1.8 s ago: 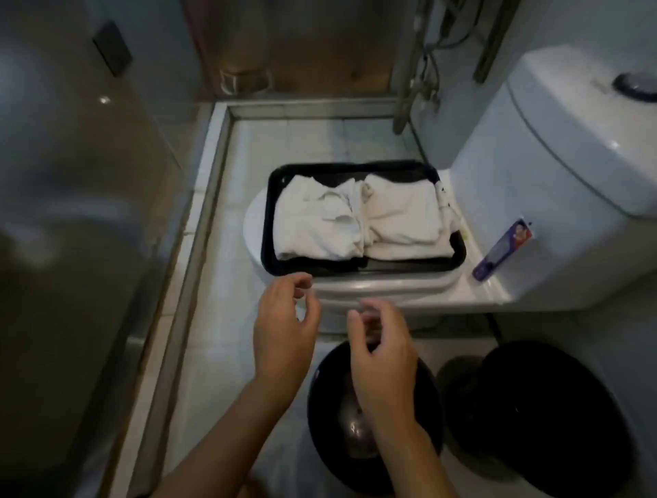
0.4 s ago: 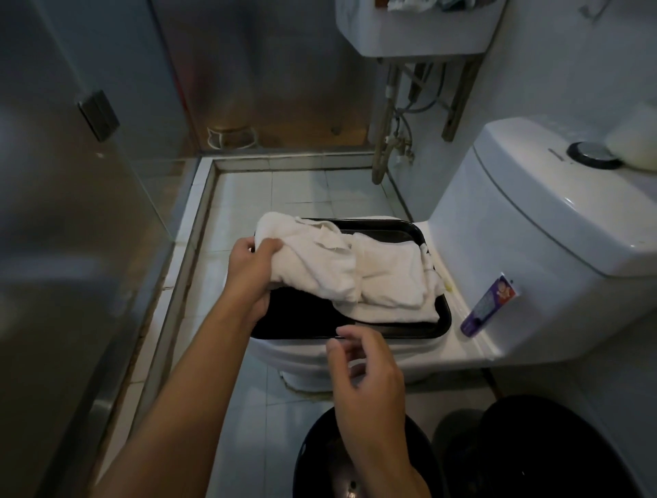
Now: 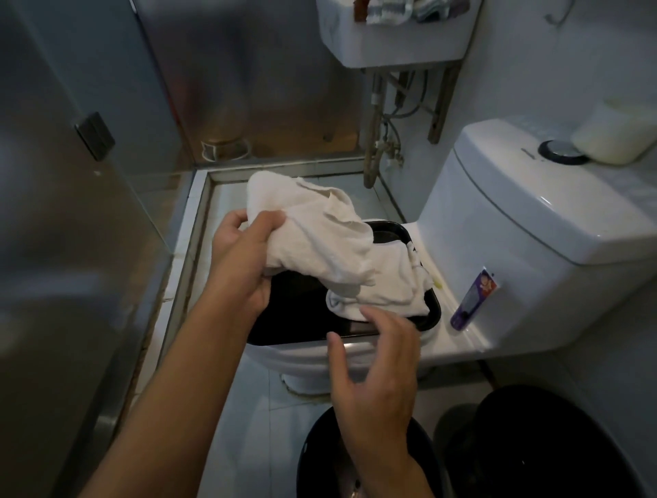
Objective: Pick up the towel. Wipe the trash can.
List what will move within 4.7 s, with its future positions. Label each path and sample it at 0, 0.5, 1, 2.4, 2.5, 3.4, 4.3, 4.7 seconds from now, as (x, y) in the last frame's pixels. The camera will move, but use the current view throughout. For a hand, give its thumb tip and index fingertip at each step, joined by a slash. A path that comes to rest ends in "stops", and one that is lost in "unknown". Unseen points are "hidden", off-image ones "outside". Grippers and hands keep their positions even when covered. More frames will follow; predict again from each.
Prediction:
white towel: (311, 228) (376, 359) (495, 455) (491, 450) (484, 451) (397, 484) (369, 422) (333, 442)
black trash can with white smears: (354, 464) (354, 464) (354, 464) outside outside (343, 491) (354, 479) (351, 477)
left hand: (283, 211)/(270, 210) (376, 321)/(366, 326) outside (331, 484)/outside (322, 481)/outside (294, 471)/(296, 476) (294, 446)/(301, 459) (294, 436)/(298, 451)
right hand: (332, 332)/(360, 306) (375, 366)/(383, 328) (512, 415)/(508, 420) (496, 407)/(485, 398) (488, 410)/(478, 399) (406, 435)/(400, 441) (360, 424)/(373, 422) (319, 462)/(327, 429)

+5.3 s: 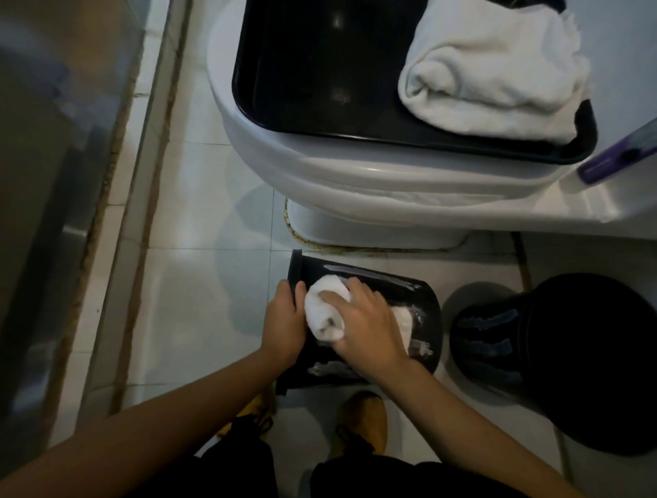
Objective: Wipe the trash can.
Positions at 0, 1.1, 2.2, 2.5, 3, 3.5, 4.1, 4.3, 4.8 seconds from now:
white towel: (334, 310) (358, 307) (380, 320) (400, 325) (381, 332) (403, 325) (431, 344) (378, 334) (354, 344)
black trash can with white smears: (357, 324) (351, 323) (350, 320) (351, 321) (353, 324) (353, 325) (361, 338) stops
left hand: (300, 281)/(302, 298) (300, 275)/(305, 290) (300, 272)/(305, 287) (301, 270)/(305, 287) (300, 277)/(302, 294) (302, 272)/(304, 291) (314, 278)/(323, 292) (314, 280)/(324, 298) (304, 285)/(312, 314)
right hand: (327, 339)/(324, 297) (329, 296)/(349, 272) (369, 285)/(386, 265) (392, 289)/(407, 273) (364, 322)/(369, 299) (397, 285)/(413, 273) (424, 309)/(441, 294) (358, 313)/(369, 289) (329, 314)/(333, 291)

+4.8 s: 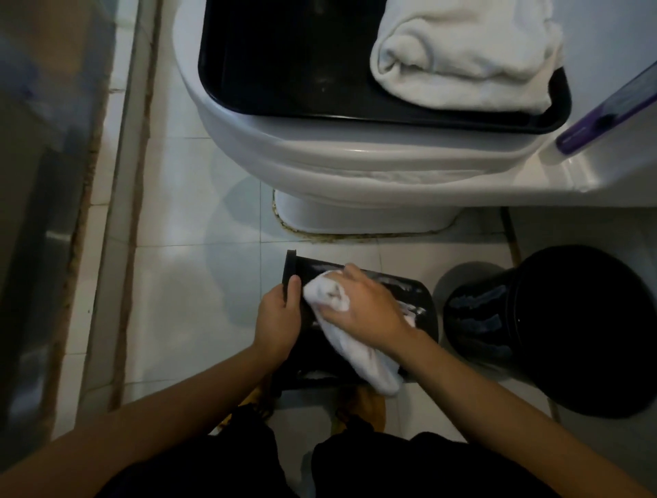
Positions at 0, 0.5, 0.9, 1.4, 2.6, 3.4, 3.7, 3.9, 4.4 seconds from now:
white towel: (346, 329) (342, 323) (351, 324) (371, 330) (398, 336) (438, 337) (483, 371) (468, 365) (438, 349)
left hand: (293, 274)/(303, 302) (291, 273)/(303, 298) (293, 271)/(304, 297) (290, 272)/(302, 294) (290, 271)/(300, 295) (294, 272)/(307, 291) (303, 270)/(317, 286) (307, 268)/(311, 280) (299, 268)/(299, 276)
right hand: (320, 301)/(323, 277) (315, 296)/(320, 277) (330, 289)/(339, 276) (353, 303)/(361, 289) (381, 300)/(391, 290) (442, 294)/(456, 295) (480, 332)/(490, 326) (466, 325)/(477, 322) (425, 315)/(438, 303)

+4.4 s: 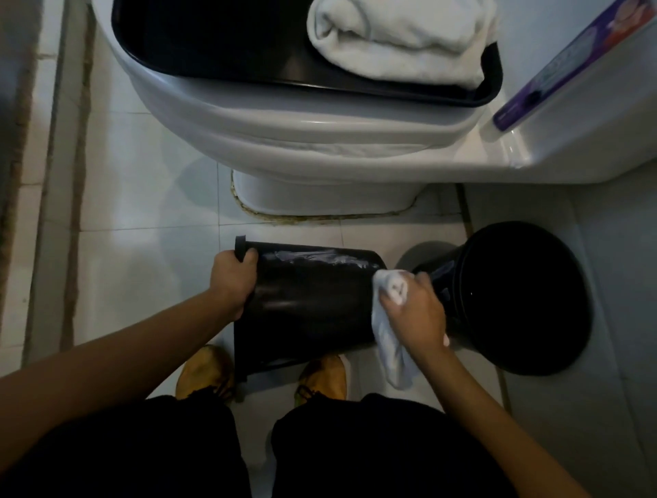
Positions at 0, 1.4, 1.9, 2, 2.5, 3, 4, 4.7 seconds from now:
white towel: (391, 323) (285, 307) (294, 309) (314, 295) (313, 286) (309, 302) (300, 312) (304, 314)
left hand: (253, 249)/(254, 258) (257, 258)/(270, 269) (247, 257)/(262, 272) (248, 254)/(261, 268) (250, 254)/(262, 266) (251, 259)/(263, 275) stops
right hand: (379, 291)/(392, 280) (266, 282)/(278, 261) (282, 287)/(290, 263) (315, 261)/(330, 243) (300, 254)/(323, 234) (307, 334)/(285, 265) (299, 341)/(299, 272) (293, 306)/(305, 280)

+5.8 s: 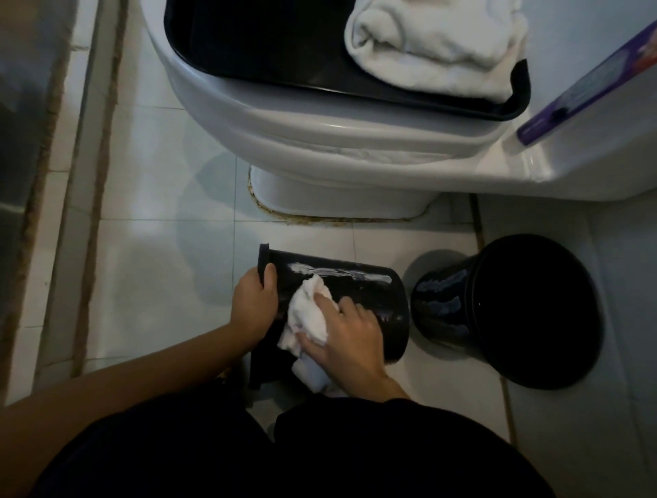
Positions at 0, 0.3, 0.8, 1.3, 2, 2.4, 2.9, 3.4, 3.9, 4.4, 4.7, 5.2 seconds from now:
white towel: (311, 323) (394, 328) (373, 332) (343, 330) (368, 314) (340, 303) (356, 302) (314, 306) (315, 302) (332, 314) (373, 319) (359, 337)
black trash can with white smears: (328, 315) (326, 312) (326, 310) (327, 315) (332, 298) (336, 298) (332, 301) (333, 301) (333, 301) (332, 301) (328, 304) (331, 307)
left hand: (269, 260)/(277, 280) (270, 255)/(279, 272) (270, 249)/(279, 267) (271, 256)/(278, 270) (296, 261)/(303, 268) (290, 266)/(296, 280) (289, 273)/(295, 280) (286, 245)/(295, 259) stops
right hand: (305, 329)/(324, 297) (387, 323)/(408, 307) (368, 314)/(393, 300) (333, 319)/(349, 295) (362, 292)/(379, 279) (334, 277)/(356, 266) (350, 262)/(378, 260) (302, 320)/(320, 267) (309, 303)/(323, 269) (325, 287)/(348, 270) (370, 293)/(394, 285) (357, 332)/(371, 309)

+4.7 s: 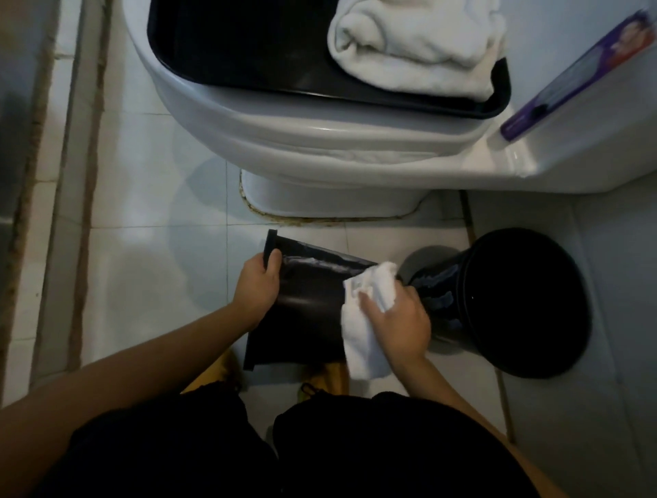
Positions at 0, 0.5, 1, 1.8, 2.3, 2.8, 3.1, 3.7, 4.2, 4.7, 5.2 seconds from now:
white towel: (366, 316) (353, 335) (381, 332) (359, 334) (370, 339) (399, 326) (387, 288) (330, 305) (338, 325) (297, 294) (292, 315)
black trash can with white smears: (321, 304) (325, 307) (326, 305) (325, 306) (319, 310) (318, 308) (321, 308) (322, 312) (318, 317) (324, 300) (322, 299)
left hand: (277, 247)/(286, 258) (275, 246)/(285, 260) (277, 244)/(286, 258) (275, 247)/(285, 260) (278, 250)/(288, 263) (279, 249)/(290, 261) (279, 249)/(290, 261) (276, 259)/(289, 272) (267, 261)/(281, 274) (260, 257)/(277, 279) (258, 256)/(276, 277)
right hand: (363, 291)/(386, 282) (351, 330)/(365, 307) (382, 312)/(403, 300) (357, 328)/(375, 307) (405, 313)/(389, 318) (420, 306)/(432, 296) (364, 293)/(397, 275) (306, 363)/(315, 269) (334, 349)/(335, 296) (282, 314)/(293, 275) (279, 329)/(284, 289)

